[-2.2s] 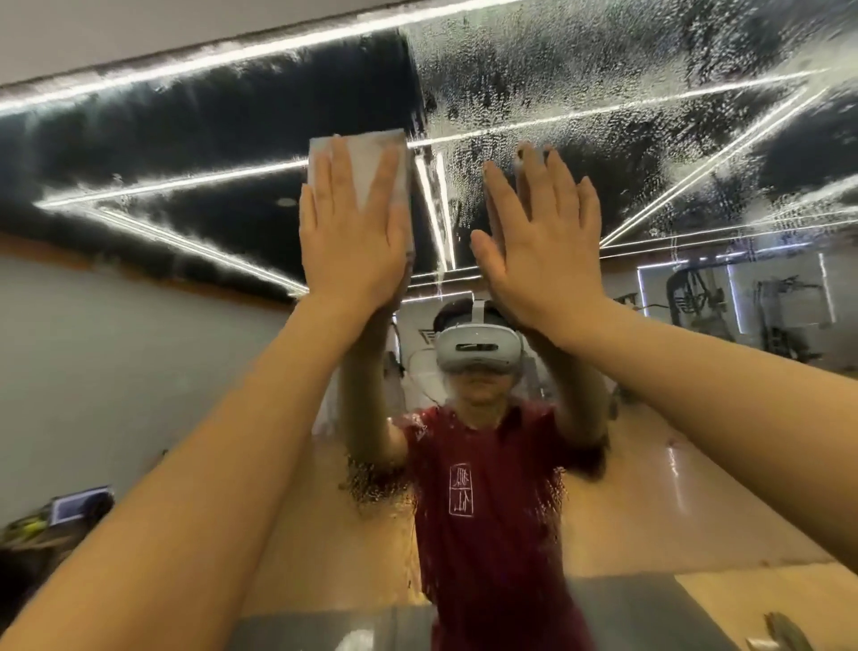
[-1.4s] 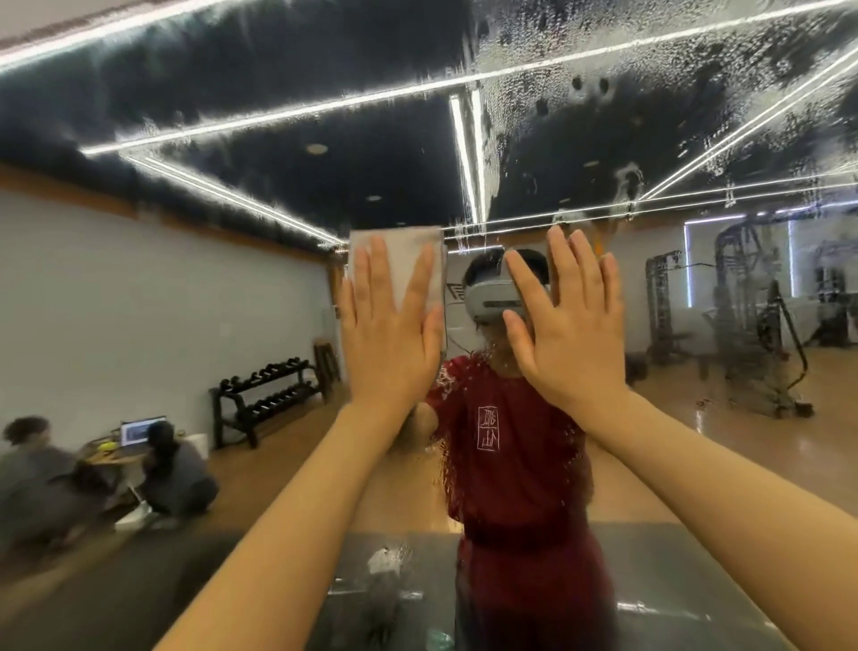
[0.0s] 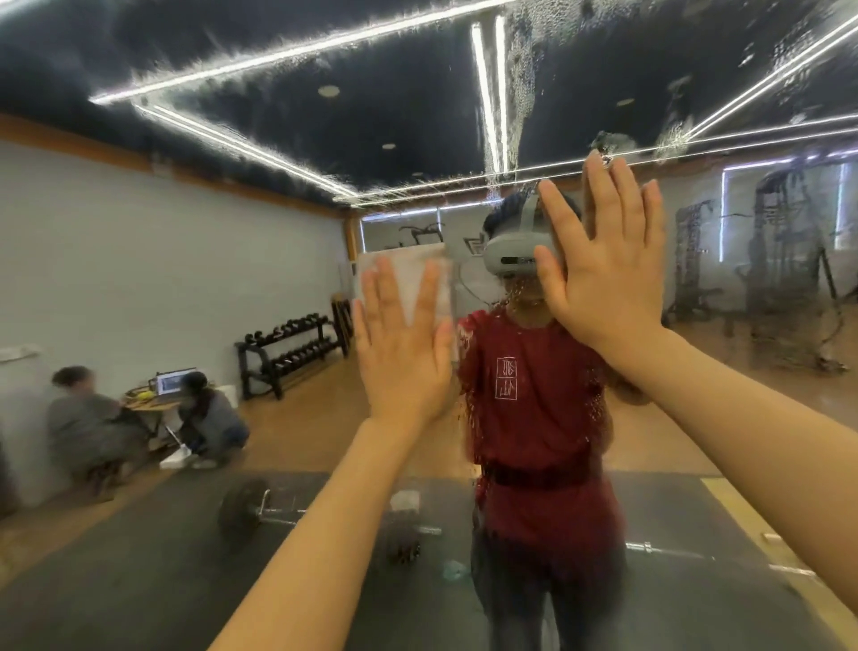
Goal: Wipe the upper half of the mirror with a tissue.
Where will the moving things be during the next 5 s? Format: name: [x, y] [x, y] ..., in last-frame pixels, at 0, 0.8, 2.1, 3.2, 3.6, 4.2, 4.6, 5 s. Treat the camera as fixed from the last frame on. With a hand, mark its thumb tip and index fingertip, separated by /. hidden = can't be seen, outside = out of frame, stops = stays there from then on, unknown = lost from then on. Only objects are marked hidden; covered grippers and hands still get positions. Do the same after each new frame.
folded white tissue: [405, 301] [301, 365] [455, 204] outside outside outside outside outside
left hand: [436, 316]/[418, 264] [330, 360]/[295, 324] [489, 227]/[480, 164] outside outside outside outside outside
right hand: [545, 236]/[558, 172] [544, 235]/[555, 174] [565, 194]/[589, 117] outside outside outside outside outside

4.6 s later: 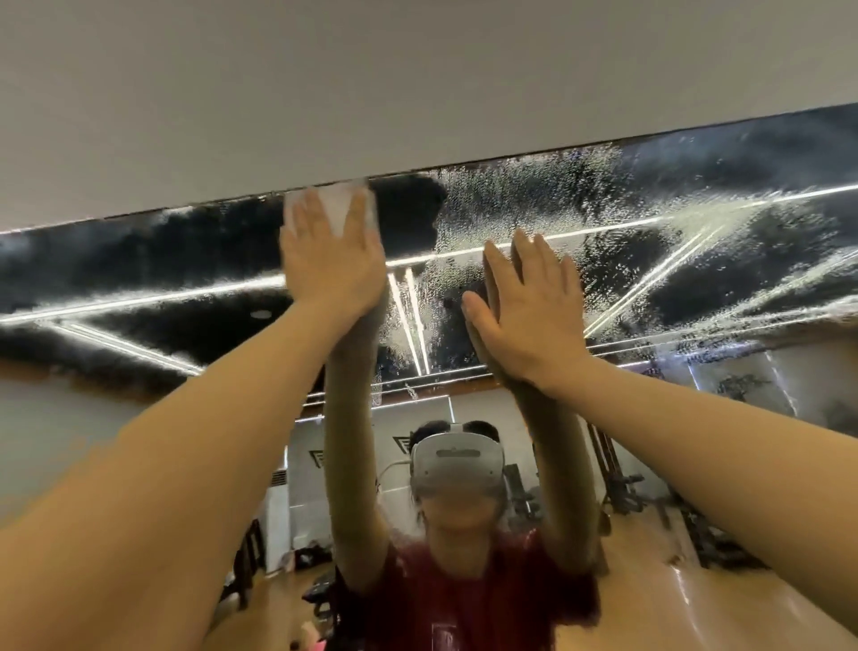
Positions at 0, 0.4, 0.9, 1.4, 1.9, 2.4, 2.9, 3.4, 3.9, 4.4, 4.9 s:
folded white tissue: [332, 228] [370, 237] [451, 207] [420, 206] [366, 223] [383, 244] [417, 305] [452, 378] [383, 469] [306, 307] [407, 456]
left hand: [371, 222]/[356, 187] [406, 231]/[381, 196] [487, 196]/[470, 162] [456, 197]/[440, 160] [397, 211]/[376, 176] [421, 236]/[405, 199] [445, 313]/[435, 271] [492, 402]/[483, 346] [425, 482]/[402, 418] [339, 300]/[321, 264] [436, 476]/[446, 419]
right hand: [471, 290]/[491, 237] [566, 261]/[565, 216] [572, 274]/[564, 227] stops

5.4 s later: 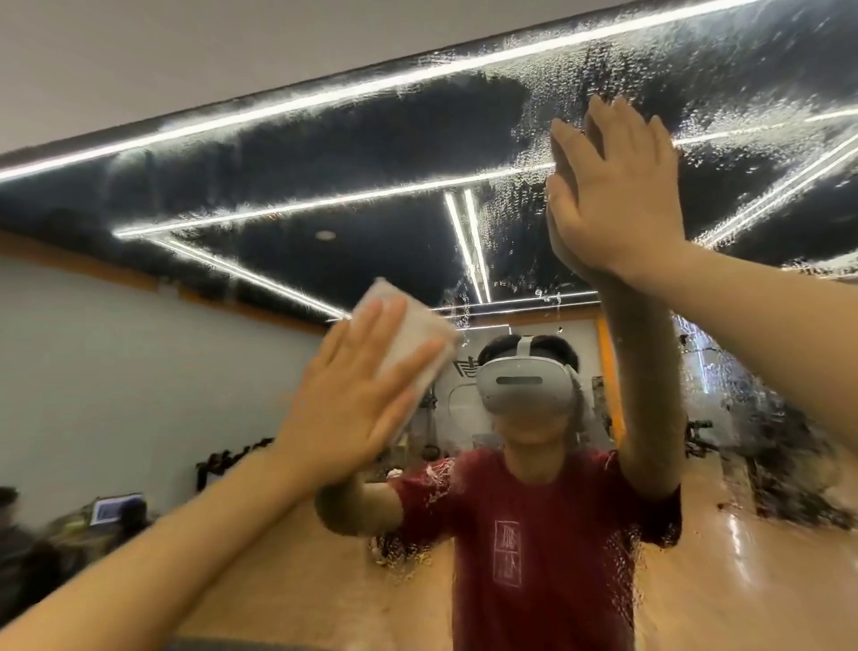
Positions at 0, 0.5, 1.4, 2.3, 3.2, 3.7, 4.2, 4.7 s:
folded white tissue: [390, 352] [389, 194] [431, 261] [501, 377] [583, 570] [569, 447] [544, 252] [568, 245]
left hand: [414, 384]/[430, 333] [417, 204]/[417, 156] [457, 281]/[461, 233] [533, 412]/[539, 353] [619, 615]/[625, 522] [616, 484]/[606, 405] [579, 282]/[581, 218] [574, 285]/[607, 234]
right hand: [558, 176]/[565, 117] [556, 174]/[562, 118] [565, 177]/[574, 127] [652, 282]/[664, 216] [651, 282]/[664, 218] [652, 284]/[665, 219] [689, 192]/[691, 145] [690, 188]/[694, 138]

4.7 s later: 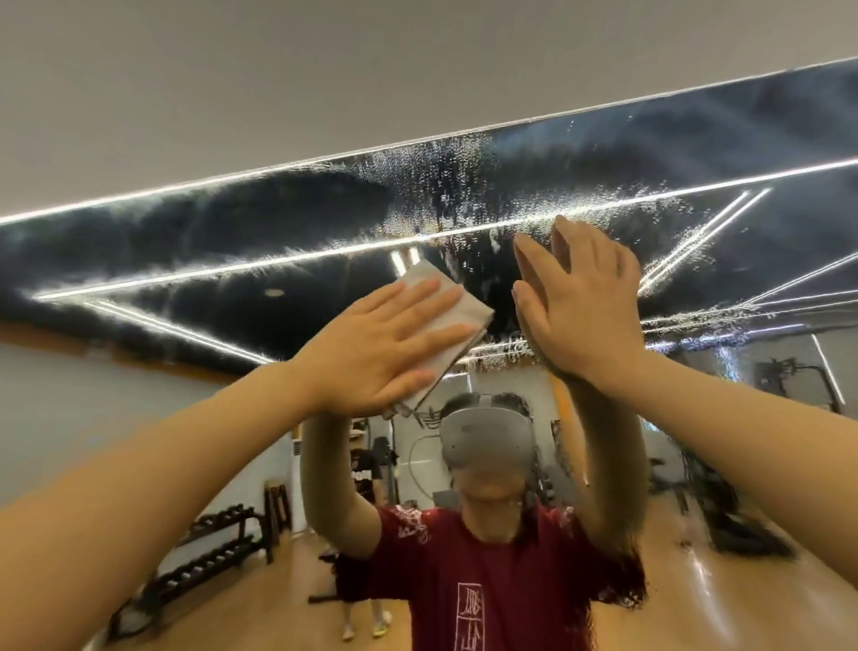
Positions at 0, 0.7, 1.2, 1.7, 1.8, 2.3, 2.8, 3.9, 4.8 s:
folded white tissue: [429, 329] [306, 223] [441, 194] [415, 165] [451, 171] [425, 196] [454, 413] outside [498, 630]
left hand: [434, 366]/[464, 317] [340, 223]/[331, 187] [474, 198]/[473, 148] [448, 160]/[445, 118] [485, 175]/[489, 131] [460, 200]/[457, 157] [497, 431]/[485, 367] outside/[388, 605] [548, 642]/[514, 556]
right hand: [524, 280]/[529, 236] [525, 279]/[530, 235] [525, 279]/[530, 234] [524, 279]/[527, 235] [524, 278]/[529, 234] [524, 277]/[530, 232] [579, 339]/[575, 289] [607, 385]/[599, 331] [607, 388]/[598, 331]

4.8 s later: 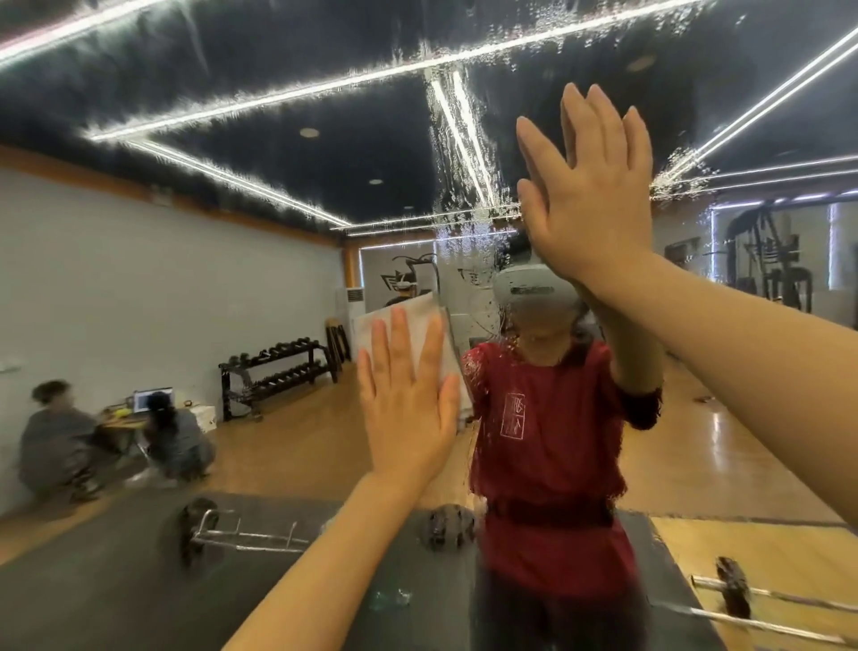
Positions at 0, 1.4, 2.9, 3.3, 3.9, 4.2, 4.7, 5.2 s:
folded white tissue: [409, 360] [408, 140] outside outside outside outside outside outside
left hand: [447, 372]/[427, 314] [451, 152]/[436, 90] outside outside outside outside outside outside
right hand: [528, 174]/[532, 114] [528, 172]/[533, 115] [569, 42]/outside [569, 43]/outside outside outside outside outside

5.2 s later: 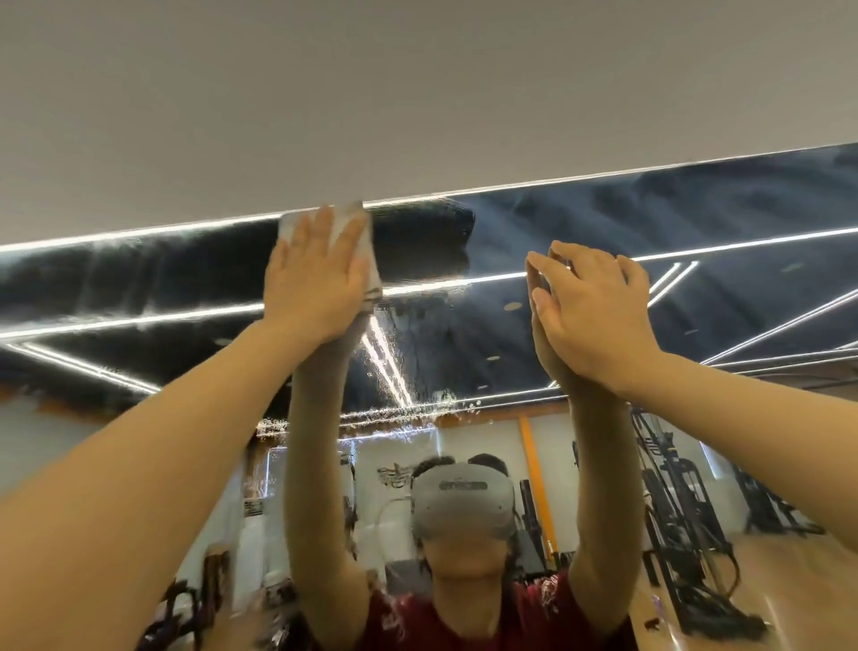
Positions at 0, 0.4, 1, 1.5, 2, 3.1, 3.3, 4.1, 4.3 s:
folded white tissue: [328, 255] [434, 285] [412, 311] [437, 277] [471, 238] [463, 375] [436, 409] [243, 481] [287, 556]
left hand: [361, 251]/[358, 206] [470, 295]/[466, 244] [454, 327]/[446, 275] [470, 282]/[466, 234] [505, 246]/[511, 205] [507, 391]/[493, 333] [478, 434]/[472, 369] [283, 481]/[259, 426] [335, 571]/[321, 491]
right hand: [543, 288]/[539, 263] [540, 284]/[537, 259] [538, 290]/[541, 248] [555, 338]/[558, 298] [569, 331]/[565, 294] [586, 387]/[583, 336] [581, 415]/[579, 363] stops

